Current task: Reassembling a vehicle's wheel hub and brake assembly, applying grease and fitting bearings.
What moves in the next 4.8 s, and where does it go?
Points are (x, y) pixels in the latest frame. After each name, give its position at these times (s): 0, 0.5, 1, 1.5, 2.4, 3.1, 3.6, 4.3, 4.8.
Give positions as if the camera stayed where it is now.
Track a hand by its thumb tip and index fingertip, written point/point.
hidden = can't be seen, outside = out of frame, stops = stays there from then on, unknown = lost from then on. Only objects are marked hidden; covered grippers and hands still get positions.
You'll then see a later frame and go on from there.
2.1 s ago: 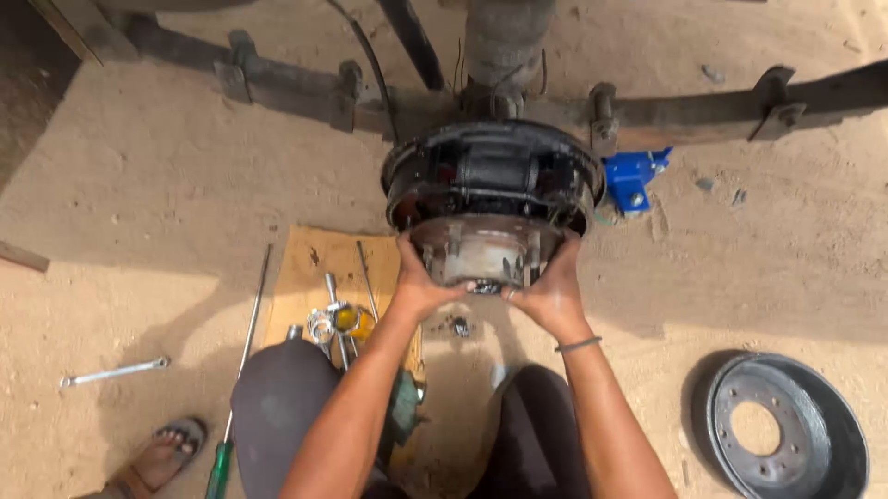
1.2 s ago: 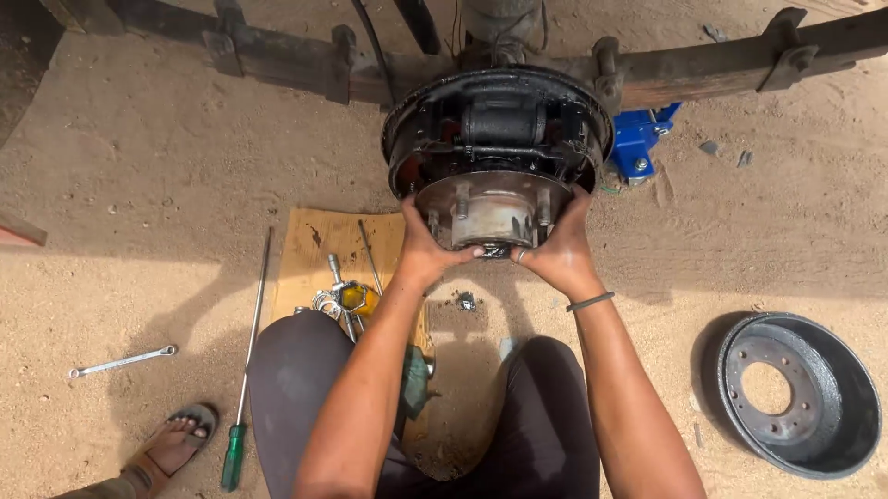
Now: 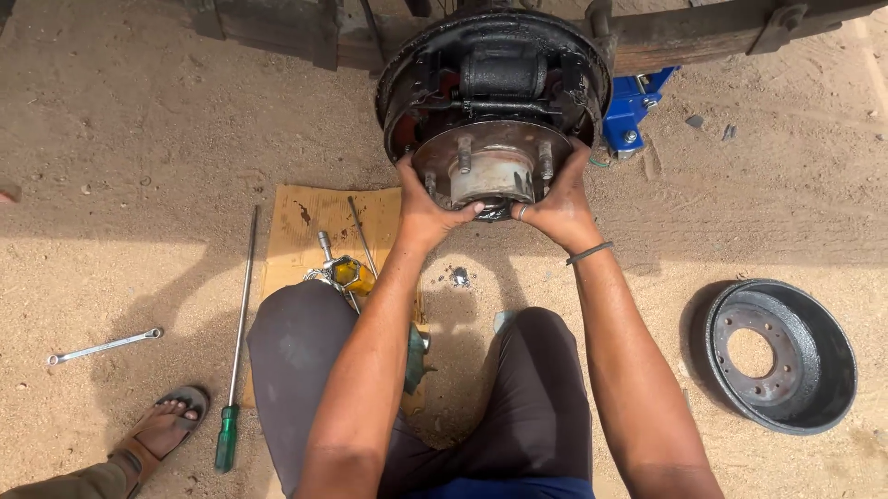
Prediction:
metal wheel hub with studs: (491, 169) (488, 194) (493, 177) (495, 197) (498, 208) (493, 130) (495, 175) (497, 194) (495, 185)
left hand: (483, 208)/(418, 151) (485, 262)/(421, 200) (486, 215)/(427, 157) (483, 233)/(425, 175) (487, 251)/(420, 188) (483, 213)/(416, 156) (490, 219)/(424, 155) (487, 230)/(424, 173) (488, 229)/(428, 167)
right hand: (512, 207)/(566, 137) (508, 238)/(567, 167) (512, 213)/(565, 144) (516, 235)/(576, 166) (517, 243)/(575, 178) (508, 231)/(565, 159) (515, 210)/(568, 144) (517, 232)/(577, 160) (506, 229)/(574, 145)

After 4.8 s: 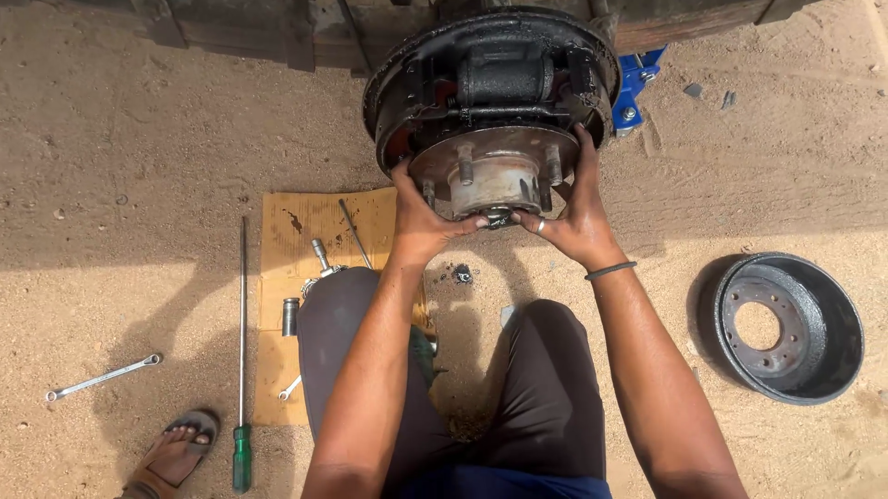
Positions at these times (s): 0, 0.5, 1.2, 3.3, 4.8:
metal wheel hub with studs: (494, 175) (502, 120) (504, 194) (511, 174) (508, 194)
left hand: (489, 222)/(417, 157) (482, 227)/(404, 175) (492, 235)/(416, 174) (496, 260)/(420, 200) (494, 234)/(421, 168)
right hand: (510, 223)/(581, 125) (519, 232)/(580, 154) (518, 244)/(593, 152) (543, 223)/(580, 167) (515, 236)/(587, 152)

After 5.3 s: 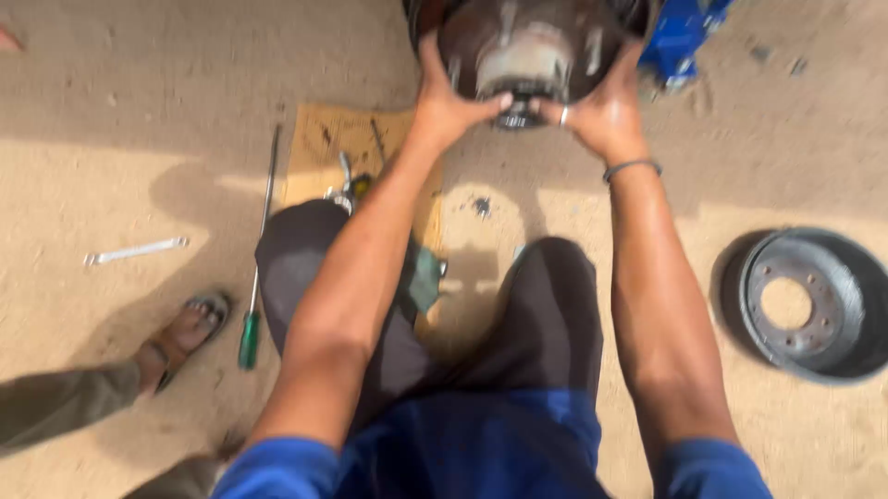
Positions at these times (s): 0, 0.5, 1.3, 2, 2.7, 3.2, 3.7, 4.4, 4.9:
metal wheel hub with studs: (524, 53) (507, 107) (485, 104) (469, 79) (468, 102) (467, 111) (489, 112) (490, 132) (484, 121)
left hand: (502, 95)/(425, 15) (487, 171)/(413, 99) (480, 167)/(412, 104) (473, 123)/(399, 58) (479, 157)/(414, 74) (478, 154)/(406, 76) (476, 144)/(392, 64) (480, 164)/(399, 87) (476, 151)/(398, 75)
right hand: (508, 141)/(571, 76) (511, 163)/(584, 85) (509, 209)/(586, 137) (496, 127)/(571, 29) (495, 163)/(581, 59) (490, 161)/(576, 62) (495, 149)/(580, 81) (497, 158)/(585, 97) (502, 146)/(591, 89)

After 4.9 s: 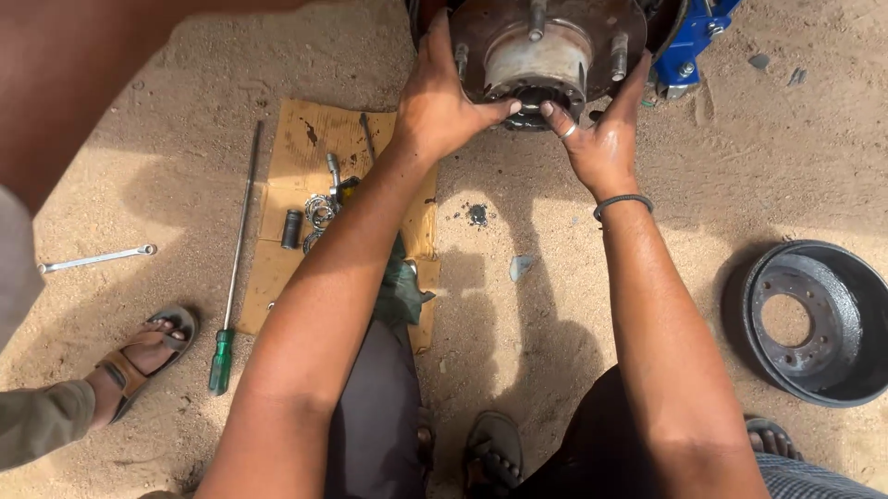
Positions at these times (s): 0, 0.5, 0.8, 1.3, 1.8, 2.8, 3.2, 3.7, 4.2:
metal wheel hub with studs: (538, 58) (556, 44) (564, 37) (554, 26) (541, 38) (541, 38) (541, 38) (468, 94) (467, 81)
dark green rag: (400, 290) (400, 290) (400, 290) (400, 290) (369, 271) (232, 290) (248, 284) (299, 260) (265, 230)
steel hammer: (399, 349) (399, 349) (399, 349) (399, 349) (399, 349) (399, 305) (396, 306) (361, 277) (361, 277)
left hand: (512, 114)/(438, 13) (520, 107)/(443, 2) (523, 108)/(442, 2) (413, 153)/(367, 74) (304, 237)/(277, 201) (200, 217)/(205, 254) (235, 222)/(239, 209) (323, 256)/(320, 227) (452, 160)/(381, 71)
right hand: (540, 113)/(646, 58) (542, 109)/(647, 44) (544, 107)/(651, 43) (561, 98)/(664, 51) (387, 287)/(375, 263) (387, 337)/(412, 296) (395, 331)/(411, 289) (448, 142)/(551, 78) (503, 68)/(544, 6)

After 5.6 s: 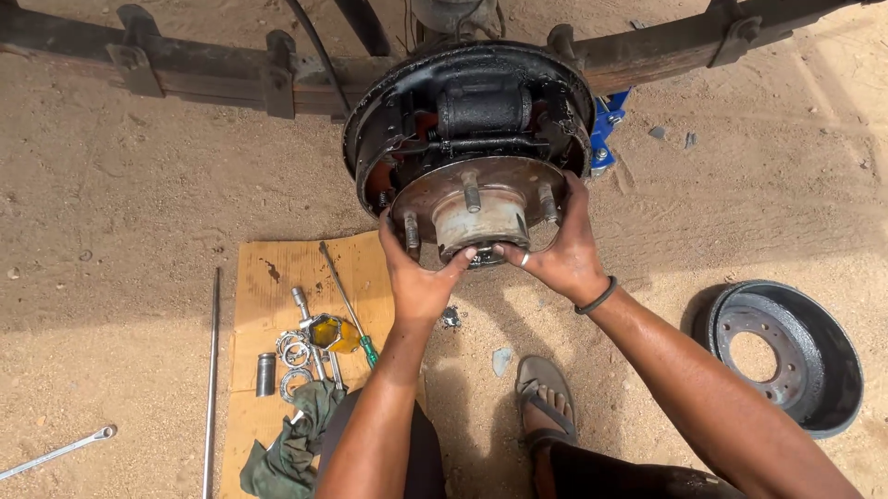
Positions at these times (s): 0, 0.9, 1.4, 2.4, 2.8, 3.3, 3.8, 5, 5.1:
left hand: (471, 251)/(387, 210) (477, 249)/(387, 203) (474, 260)/(386, 201) (479, 247)/(393, 200) (479, 248)/(398, 197) (476, 251)/(399, 199) (476, 250)/(399, 200) (478, 257)/(400, 214) (478, 259)/(403, 225)
right hand: (498, 255)/(565, 168) (502, 258)/(563, 159) (505, 253)/(564, 155) (505, 255)/(564, 161) (502, 253)/(561, 162) (502, 253)/(563, 163) (503, 252)/(563, 164) (506, 255)/(557, 158) (505, 255)/(547, 150)

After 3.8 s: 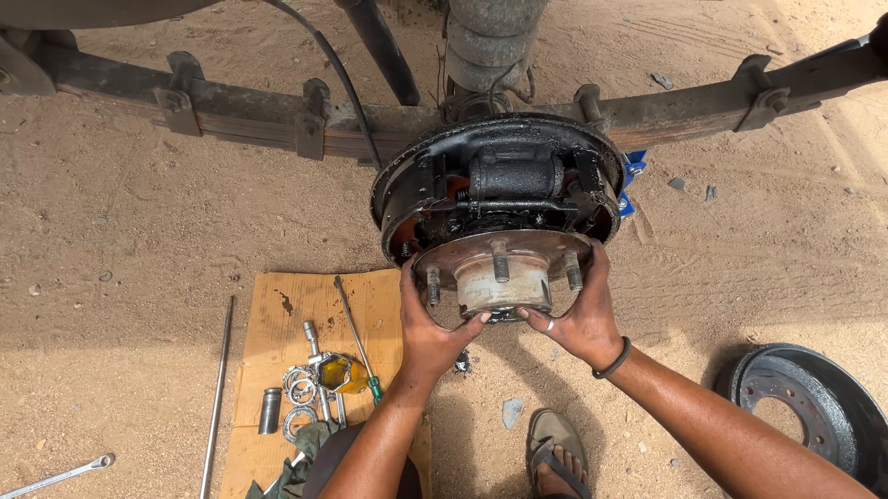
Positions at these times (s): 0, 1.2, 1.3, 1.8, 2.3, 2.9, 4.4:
metal wheel hub with studs: (502, 274) (503, 278) (501, 279) (501, 278) (502, 260) (501, 249) (503, 247)
left hand: (490, 312)/(419, 255) (491, 318)/(417, 268) (491, 321)/(418, 277) (444, 312)/(442, 295) (507, 308)/(416, 239) (499, 287)/(416, 223) (498, 290)/(411, 222)
right hand: (517, 316)/(584, 236) (520, 321)/(578, 230) (520, 322)/(569, 223) (542, 287)/(579, 211) (515, 298)/(589, 228) (510, 289)/(582, 218) (509, 286)/(573, 209)

